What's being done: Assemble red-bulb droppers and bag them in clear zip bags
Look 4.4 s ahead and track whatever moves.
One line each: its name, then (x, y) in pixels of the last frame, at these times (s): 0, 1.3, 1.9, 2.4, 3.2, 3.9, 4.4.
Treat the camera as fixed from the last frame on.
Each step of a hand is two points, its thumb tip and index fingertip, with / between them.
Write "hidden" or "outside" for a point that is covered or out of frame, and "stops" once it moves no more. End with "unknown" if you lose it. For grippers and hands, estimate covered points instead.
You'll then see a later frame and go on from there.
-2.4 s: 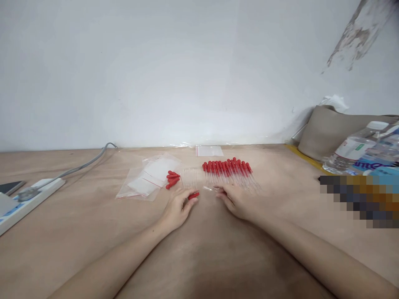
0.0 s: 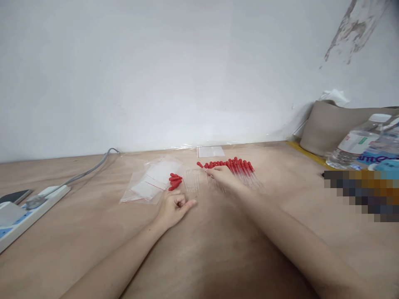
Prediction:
clear dropper tube: (208, 173) hidden (203, 180) stops
red rubber bulb: hidden hidden (174, 185) (205, 198) (206, 207) (206, 213) (207, 211)
clear dropper tube: hidden hidden hidden (217, 197) (215, 206) (216, 210) (215, 210)
left hand: (195, 200)/(182, 209) (177, 185)/(177, 184) (178, 186)/(179, 185) (202, 200)/(208, 197) (207, 207)/(211, 210) (210, 213)/(212, 214) (209, 213)/(213, 212)
right hand: (207, 169)/(207, 176) (198, 181)/(199, 181) (206, 181)/(207, 183) (227, 203)/(222, 200) (223, 207)/(217, 207) (222, 208)/(223, 214) (219, 207)/(222, 219)

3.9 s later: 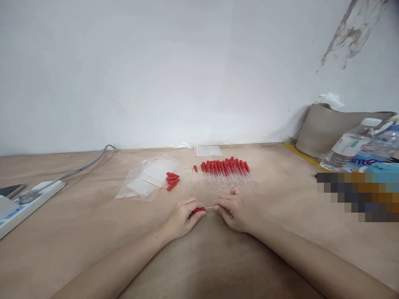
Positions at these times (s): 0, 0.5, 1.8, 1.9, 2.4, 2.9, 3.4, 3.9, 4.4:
red rubber bulb: (200, 210) (201, 208) (198, 168) stops
clear dropper tube: (210, 208) (209, 208) (200, 175) (200, 175) (201, 177) stops
red rubber bulb: (170, 187) (170, 187) (170, 187) (173, 183) (174, 185) (193, 198) (193, 196) (196, 201) (193, 204)
clear dropper tube: hidden hidden hidden hidden hidden (224, 186) (209, 198) (207, 203) (205, 201)
left hand: (204, 211)/(206, 212) (204, 210)/(208, 210) (173, 186)/(173, 184) (172, 186)/(173, 184) (174, 187)/(178, 181) (196, 203)/(193, 200) (198, 201)/(197, 193) (199, 203)/(203, 204) (199, 205)/(200, 206)
right hand: (217, 206)/(218, 212) (214, 206)/(216, 217) (198, 172)/(202, 176) (196, 173)/(199, 176) (191, 177)/(192, 177) (231, 191)/(227, 186) (218, 203)/(212, 201) (217, 204)/(210, 204) (214, 200)/(209, 203)

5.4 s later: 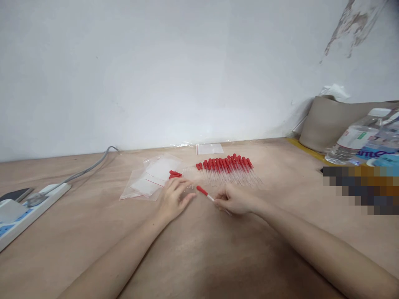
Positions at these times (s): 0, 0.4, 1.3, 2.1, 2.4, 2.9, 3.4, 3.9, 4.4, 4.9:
red rubber bulb: (201, 190) (200, 167) hidden hidden hidden hidden hidden hidden hidden hidden
clear dropper tube: (212, 199) (204, 174) hidden hidden hidden hidden hidden hidden hidden hidden
red rubber bulb: hidden hidden (175, 181) (198, 195) (202, 195) (206, 204) (203, 207) (202, 206) (213, 168) (207, 166)
clear dropper tube: hidden hidden hidden (218, 190) (216, 197) (216, 204) (215, 204) (213, 205) (219, 182) hidden
left hand: (192, 193)/(193, 183) (177, 182)/(177, 179) (175, 182)/(179, 176) (201, 197)/(202, 196) (206, 200)/(208, 197) (207, 205)/(212, 207) (209, 207)/(211, 211) (207, 207)/(211, 207) (190, 192)/(182, 197) (181, 186)/(179, 185)
right hand: (216, 201)/(221, 210) (203, 170)/(206, 175) (193, 179)/(194, 177) (227, 197)/(223, 195) (225, 202)/(221, 201) (226, 204)/(221, 206) (226, 203)/(221, 206) (219, 202)/(224, 213) (217, 180)/(221, 186) (206, 169)/(211, 172)

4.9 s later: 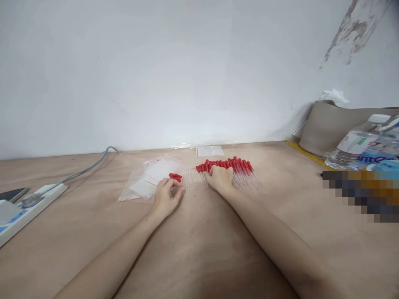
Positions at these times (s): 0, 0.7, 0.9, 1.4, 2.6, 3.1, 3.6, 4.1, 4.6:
red rubber bulb: (173, 175) (172, 174) (172, 174) (183, 177) (203, 207) (201, 210) (204, 191) (199, 169) hidden
clear dropper tube: hidden hidden hidden (222, 187) (213, 204) (212, 208) (214, 197) (202, 176) hidden
left hand: (181, 188)/(179, 188) (171, 173)/(173, 175) (169, 174)/(171, 175) (183, 179)/(186, 174) (205, 207)/(209, 210) (207, 211)/(209, 211) (194, 196)/(193, 184) (191, 193)/(186, 186) (169, 175)/(171, 173)
right hand: (207, 171)/(211, 175) (193, 181)/(194, 180) (202, 181)/(204, 181) (227, 193)/(222, 188) (221, 202)/(215, 203) (219, 205)/(222, 213) (220, 201)/(217, 205) (201, 175)/(201, 174) (192, 179)/(196, 181)

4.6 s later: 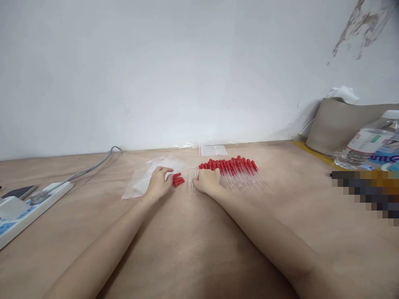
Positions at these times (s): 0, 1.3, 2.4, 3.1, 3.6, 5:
red rubber bulb: (171, 174) (199, 193) (202, 199) (200, 204) (208, 172) hidden
clear dropper tube: (196, 179) (212, 191) (212, 198) (212, 202) (216, 180) hidden
left hand: (172, 174)/(174, 172) (202, 197)/(203, 193) (204, 200)/(207, 201) (206, 205)/(208, 204) (178, 179)/(179, 175) (176, 180)/(179, 175)
right hand: (195, 178)/(200, 180) (223, 194)/(216, 193) (222, 198)/(215, 198) (220, 200)/(216, 204) (217, 182)/(220, 189) unknown

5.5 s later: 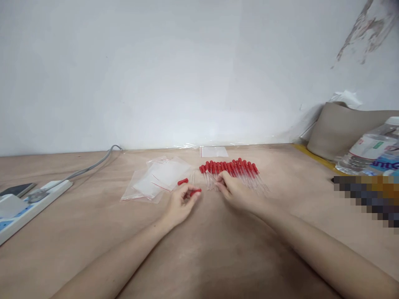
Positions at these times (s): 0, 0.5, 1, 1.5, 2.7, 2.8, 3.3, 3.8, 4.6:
red rubber bulb: (195, 192) (200, 196) (200, 197) (202, 203) (202, 209) (203, 210) (225, 170) (228, 168) hidden
clear dropper tube: (216, 183) (213, 198) (212, 199) (213, 202) (211, 208) (212, 208) (235, 183) (235, 178) hidden
left hand: (198, 193)/(199, 191) (202, 199)/(202, 197) (203, 200)/(203, 198) (205, 205)/(207, 207) (205, 211)/(207, 211) (205, 210)/(208, 211) (181, 183)/(183, 177) stops
right hand: (218, 184)/(216, 183) (223, 202)/(218, 201) (223, 202)/(217, 202) (223, 200)/(217, 201) (216, 204)/(218, 215) (216, 204)/(218, 215) (230, 178)/(233, 185) (233, 171)/(238, 177) (188, 182)/(192, 177)

